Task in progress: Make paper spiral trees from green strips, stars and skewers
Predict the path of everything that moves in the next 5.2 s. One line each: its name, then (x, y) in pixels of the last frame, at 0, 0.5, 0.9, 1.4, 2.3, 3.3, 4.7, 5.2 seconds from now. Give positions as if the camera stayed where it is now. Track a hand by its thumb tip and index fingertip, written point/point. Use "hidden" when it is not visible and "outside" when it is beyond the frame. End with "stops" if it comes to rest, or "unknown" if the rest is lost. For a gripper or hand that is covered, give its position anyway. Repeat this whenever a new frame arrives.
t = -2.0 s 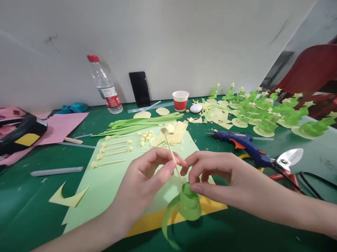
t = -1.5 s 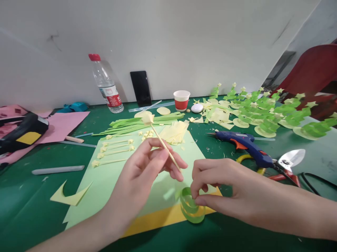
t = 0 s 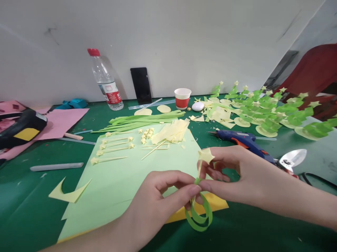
skewer topped with a yellow paper star: (199, 175) (196, 177) (194, 180) (194, 183) (195, 190) (196, 186) stops
left hand: (198, 187)/(207, 206) (199, 189)/(211, 202) (198, 192)/(207, 205) (198, 192)/(208, 200) (200, 196)/(204, 209) stops
right hand: (198, 182)/(205, 188) (192, 185)/(197, 190) (190, 187)/(196, 188) (188, 185)/(187, 171) (250, 149)/(266, 154) unknown

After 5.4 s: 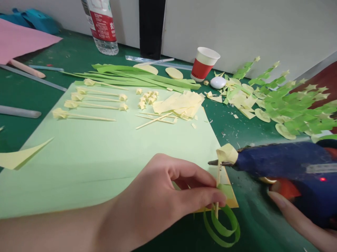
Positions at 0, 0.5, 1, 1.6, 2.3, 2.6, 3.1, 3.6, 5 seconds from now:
skewer topped with a yellow paper star: (219, 182) (218, 179) (221, 180) (221, 182) (223, 185) (224, 185) (224, 184) (226, 186) (229, 189)
curled green paper strip: (223, 223) (224, 219) (230, 215) (229, 212) (224, 211) (224, 213) (221, 209) (221, 212) (220, 214)
blue hot glue gun: hidden (277, 136) (310, 145) stops
left hand: (226, 199)/(230, 214) (224, 198)/(230, 202) (229, 198)/(236, 216) (226, 199)/(237, 210) (222, 202)/(235, 206) (225, 197)/(235, 200) (225, 198)/(236, 204) (232, 200)/(239, 207) (226, 205)/(254, 207)

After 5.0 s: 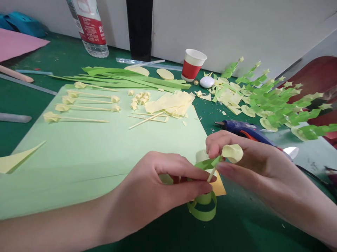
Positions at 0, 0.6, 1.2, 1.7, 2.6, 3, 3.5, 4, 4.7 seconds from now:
skewer topped with a yellow paper star: (211, 176) (211, 176) (211, 176) (210, 176) (208, 171) (200, 163) (217, 150) (211, 161) (214, 162)
curled green paper strip: (203, 197) (202, 197) (203, 197) (202, 196) (202, 192) (199, 185) (205, 161) (207, 176) (203, 173)
left hand: (209, 190)/(230, 188) (208, 189)/(226, 186) (207, 187)/(227, 185) (209, 185)/(222, 184) (206, 177)/(219, 186) (205, 176)/(197, 166) (195, 147)/(185, 140) (227, 197)/(223, 193) (212, 183)/(230, 199)
right hand: (209, 160)/(211, 163) (208, 159)/(214, 160) (209, 160)/(216, 158) (215, 158)/(223, 154) (212, 156)/(208, 146) (201, 164)/(200, 171) (208, 161)/(212, 163) (205, 165)/(213, 174) (214, 160)/(219, 172)

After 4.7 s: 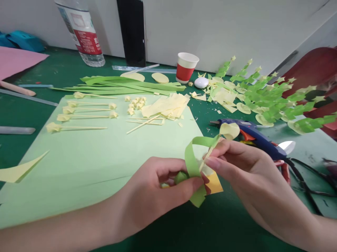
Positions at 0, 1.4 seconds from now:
left hand: (205, 181)/(220, 195) (206, 185)/(222, 201)
right hand: (203, 159)/(210, 170) (214, 146)/(215, 143)

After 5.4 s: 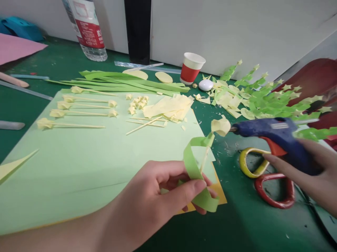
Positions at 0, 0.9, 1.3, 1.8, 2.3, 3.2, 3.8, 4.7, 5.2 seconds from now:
skewer topped with a yellow paper star: (204, 161) (203, 162) (198, 160) (199, 170) (197, 170) (212, 175) (212, 176) (210, 190) (210, 191)
curled green paper strip: (197, 175) (195, 174) (203, 183) (209, 185) (208, 199) (213, 197) (219, 200) stops
blue hot glue gun: (274, 136) (272, 145) stops
left hand: (208, 182)/(222, 194) (216, 192)/(221, 196) (221, 204)/(225, 211) (219, 204)/(234, 224) (221, 207)/(228, 244) (217, 201)/(222, 229) (214, 202)/(220, 231) (217, 206)/(212, 238) (219, 212)/(217, 247)
right hand: (262, 154)/(278, 152) (208, 185)/(207, 193) (217, 179)/(222, 199) (221, 188)/(231, 208) (228, 205)/(224, 219) (228, 207)/(222, 206) unknown

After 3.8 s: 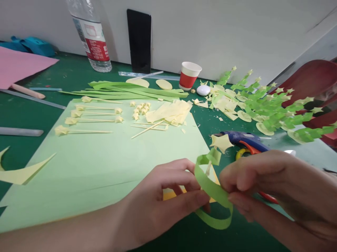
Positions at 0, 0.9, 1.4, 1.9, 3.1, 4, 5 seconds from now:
skewer topped with a yellow paper star: (208, 172) (206, 183) (206, 184) (206, 184) (206, 182) (214, 194) (210, 187)
left hand: (210, 194)/(215, 218) (212, 196)/(208, 223) (213, 200)/(212, 229) (212, 197)/(207, 225) (211, 197)/(209, 220) (214, 211)/(212, 233) (213, 201)/(205, 226)
right hand: (236, 182)/(235, 186) (225, 178)/(262, 195) (223, 172)/(240, 182) (228, 195)/(226, 193) (243, 183)/(248, 180) (210, 187)/(221, 173) (213, 180)/(222, 166)

